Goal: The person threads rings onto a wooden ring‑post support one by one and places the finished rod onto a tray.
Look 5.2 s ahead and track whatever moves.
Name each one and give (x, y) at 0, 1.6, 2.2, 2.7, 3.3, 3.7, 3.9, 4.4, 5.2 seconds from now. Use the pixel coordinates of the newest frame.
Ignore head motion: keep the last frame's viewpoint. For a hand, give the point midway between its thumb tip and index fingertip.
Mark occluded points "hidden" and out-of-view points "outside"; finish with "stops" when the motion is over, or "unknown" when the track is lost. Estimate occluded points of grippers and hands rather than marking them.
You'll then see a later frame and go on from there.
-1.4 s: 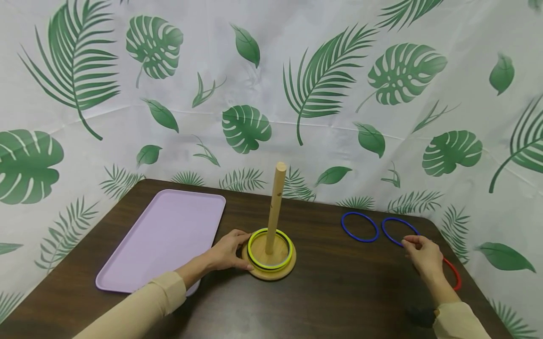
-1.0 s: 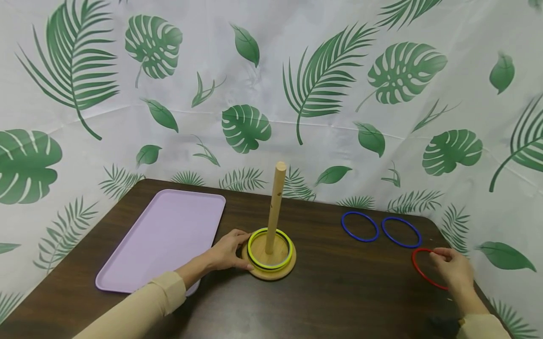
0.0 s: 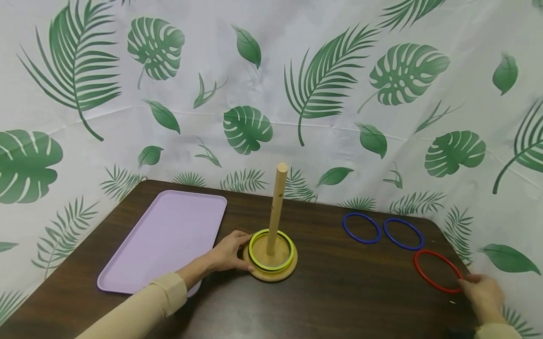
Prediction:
red ring: (439, 271) hidden (428, 269) (388, 223) (342, 189) (309, 182) (294, 183) (282, 201) (273, 246)

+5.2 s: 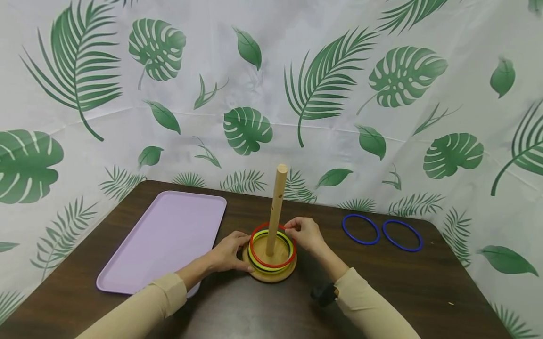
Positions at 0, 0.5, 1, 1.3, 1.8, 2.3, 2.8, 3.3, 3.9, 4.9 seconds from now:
right hand: (288, 230) (287, 232) (287, 233) (287, 234) (296, 229) (344, 224) (381, 232) (385, 237) (380, 238) (381, 238)

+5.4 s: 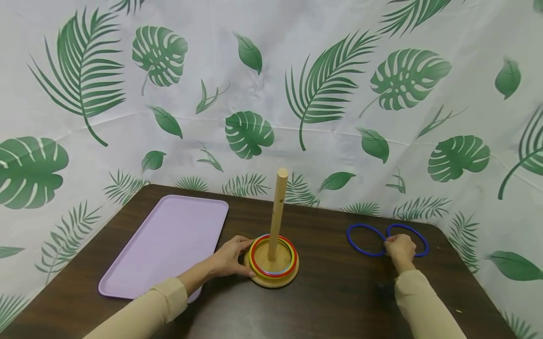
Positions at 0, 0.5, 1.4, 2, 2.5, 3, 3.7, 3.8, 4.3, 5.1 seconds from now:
blue ring: (367, 240) (369, 239) (340, 189) (314, 181) (289, 186) (280, 221) (274, 251) stops
right hand: (390, 243) (389, 241) (353, 191) (328, 177) (305, 179) (298, 211) (289, 235) stops

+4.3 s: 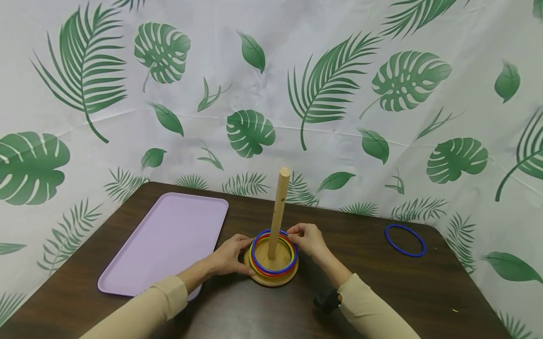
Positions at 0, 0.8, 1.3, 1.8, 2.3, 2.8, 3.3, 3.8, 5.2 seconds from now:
right hand: (290, 237) (290, 237) (290, 237) (307, 229) (365, 225) (413, 241) (428, 249) (428, 251) (416, 246)

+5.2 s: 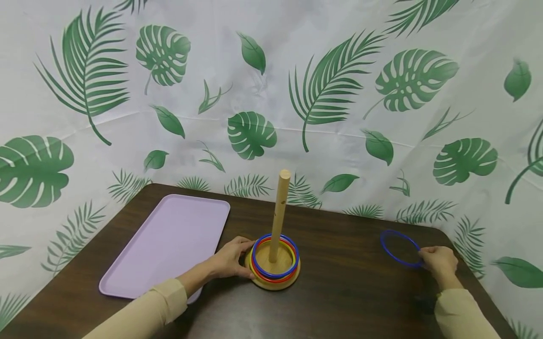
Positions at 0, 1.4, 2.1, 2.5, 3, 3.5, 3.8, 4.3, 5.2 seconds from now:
blue ring: (402, 249) (319, 184) (286, 202) (276, 241) (276, 252) stops
right hand: (422, 250) (334, 178) (304, 193) (294, 226) (293, 236) (292, 237) (292, 237) (292, 239) (296, 232)

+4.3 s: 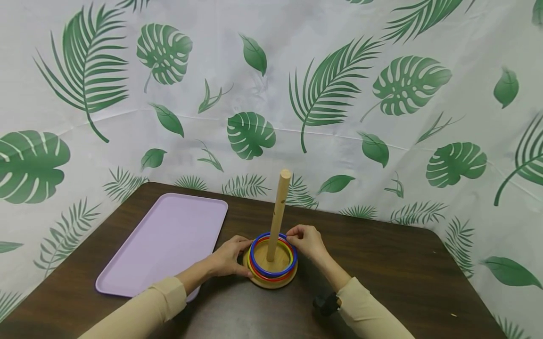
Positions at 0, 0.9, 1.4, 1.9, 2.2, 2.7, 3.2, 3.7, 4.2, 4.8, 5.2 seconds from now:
red ring: (273, 258) (273, 258) (273, 258) (273, 258) (273, 258) (272, 257) (275, 258) (280, 258) (286, 255) (293, 249) (293, 246)
blue ring: (274, 255) (274, 255) (274, 255) (274, 255) (274, 255) (273, 255) (276, 256) (281, 255) (286, 252) (294, 246) (295, 243)
blue ring: (274, 253) (274, 254) (274, 254) (274, 254) (274, 254) (273, 254) (277, 254) (282, 253) (287, 250) (295, 244) (295, 241)
wooden ring post with round base: (275, 233) (275, 233) (275, 233) (275, 233) (275, 232) (275, 232) (280, 232) (286, 231) (293, 227) (301, 221) (302, 218)
lilac plastic tray: (168, 241) (168, 241) (168, 241) (168, 241) (168, 241) (168, 241) (168, 241) (169, 243) (178, 245) (216, 249) (247, 253)
left hand: (257, 257) (256, 257) (248, 250) (227, 235) (209, 227) (172, 219) (149, 224) (141, 229) (146, 234) (184, 239) (216, 241)
right hand: (290, 238) (294, 232) (292, 227) (281, 228) (276, 227) (274, 226) (278, 226) (284, 225) (292, 221) (300, 215) (301, 212)

